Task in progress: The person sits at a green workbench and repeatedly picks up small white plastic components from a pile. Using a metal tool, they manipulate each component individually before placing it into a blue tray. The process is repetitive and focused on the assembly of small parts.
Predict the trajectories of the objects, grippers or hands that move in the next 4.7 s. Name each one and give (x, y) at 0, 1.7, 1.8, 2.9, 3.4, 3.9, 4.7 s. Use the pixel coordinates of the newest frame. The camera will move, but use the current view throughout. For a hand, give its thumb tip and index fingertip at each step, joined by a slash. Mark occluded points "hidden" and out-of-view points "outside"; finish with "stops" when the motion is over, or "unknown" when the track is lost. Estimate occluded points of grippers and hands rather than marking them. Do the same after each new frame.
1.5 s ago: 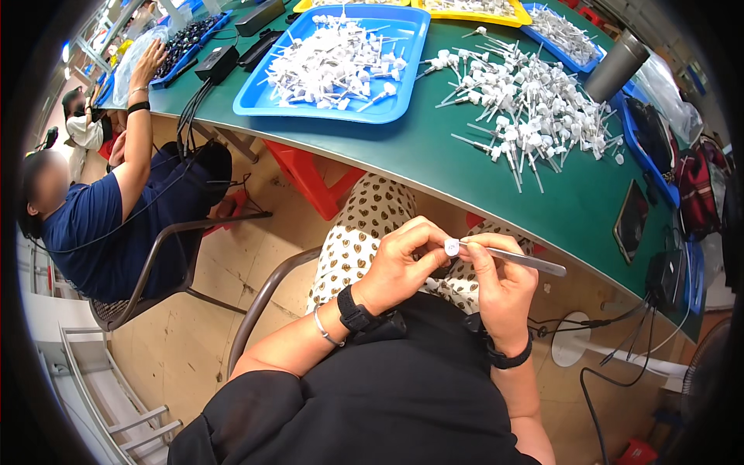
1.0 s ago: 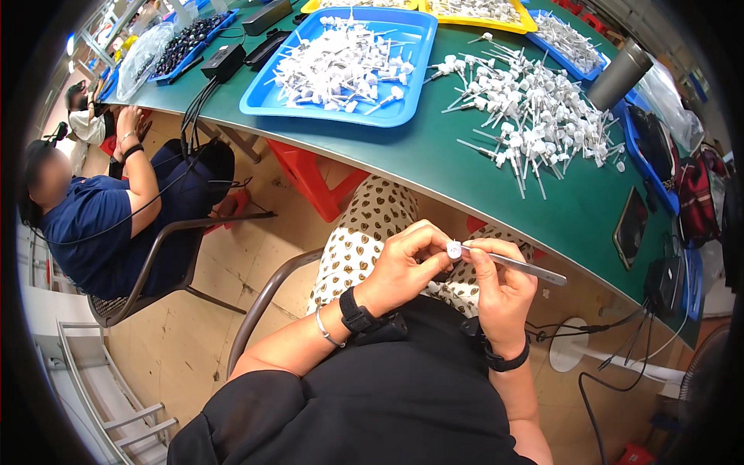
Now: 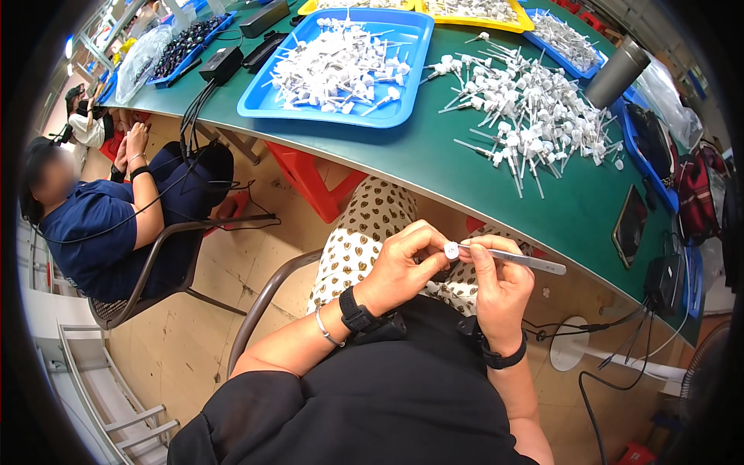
metal tweezers: (513, 258) (511, 261) (511, 261) (506, 262) (519, 263) (559, 264) (542, 272)
left hand: (447, 256)/(449, 251) (446, 258)/(449, 255) (446, 258)/(449, 255) (442, 250)/(444, 244) (436, 252)/(447, 241) (361, 61)/(371, 31) (454, 226)/(463, 218)
right hand: (473, 246)/(471, 242) (469, 249)/(468, 246) (469, 249)/(468, 246) (467, 252)/(469, 239) (485, 252)/(490, 235) (532, 249)/(536, 234) (510, 261)/(516, 243)

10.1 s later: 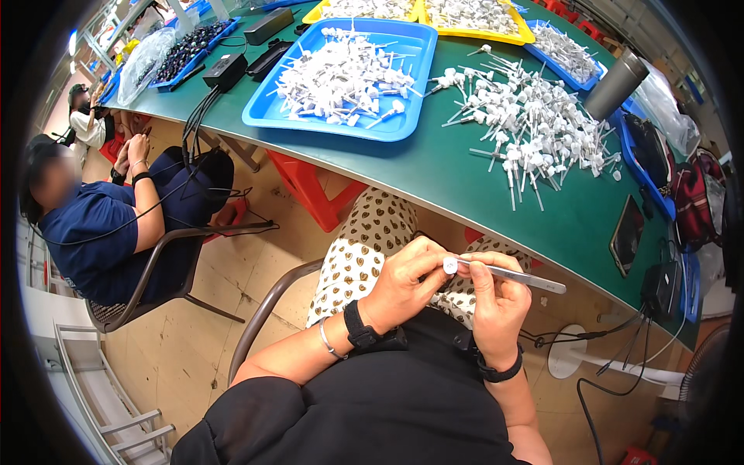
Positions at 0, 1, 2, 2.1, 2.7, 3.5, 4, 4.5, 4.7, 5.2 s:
metal tweezers: (513, 276) (512, 274) (510, 279) (509, 281) (516, 279) (513, 278) (508, 280) (499, 287) (509, 280) (524, 276)
right hand: (475, 264)/(472, 256) (476, 263)/(473, 256) (471, 265)/(470, 260) (467, 266)/(469, 260) (473, 268)/(476, 261) (469, 266)/(470, 262) (465, 268)/(466, 265) (458, 275)/(461, 272) (465, 269)/(468, 261) (489, 264)/(492, 255)

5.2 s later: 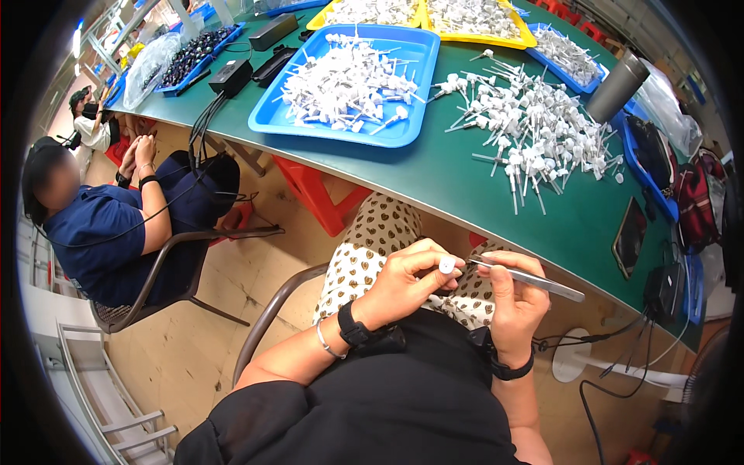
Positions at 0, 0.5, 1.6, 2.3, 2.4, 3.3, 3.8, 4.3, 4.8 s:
metal tweezers: (527, 279) (553, 278) (535, 283) (520, 286) (521, 286) (519, 284) (522, 280) stops
left hand: (452, 266)/(463, 262) (396, 98)/(408, 67) (464, 263)/(468, 256) (459, 272)/(467, 262) stops
right hand: (491, 268)/(495, 258) (521, 263)/(525, 253) (499, 276)/(504, 259) (479, 272)/(483, 265) (478, 272)/(482, 265) (479, 270)/(480, 263) stops

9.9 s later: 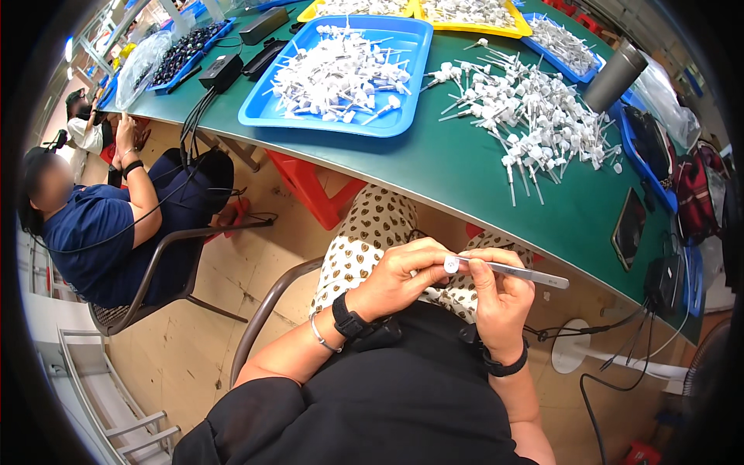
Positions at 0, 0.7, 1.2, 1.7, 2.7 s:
metal tweezers: (514, 271) (516, 271) (516, 275) (515, 276) (582, 260)
left hand: (448, 271)/(459, 263) (449, 268)/(461, 258) (448, 266)/(460, 256) (449, 267)/(461, 255) (422, 75)/(426, 46)
right hand: (471, 261)/(472, 255) (476, 261)/(475, 255) (478, 262)/(476, 254) (470, 264)/(471, 260) (562, 243)/(561, 234)

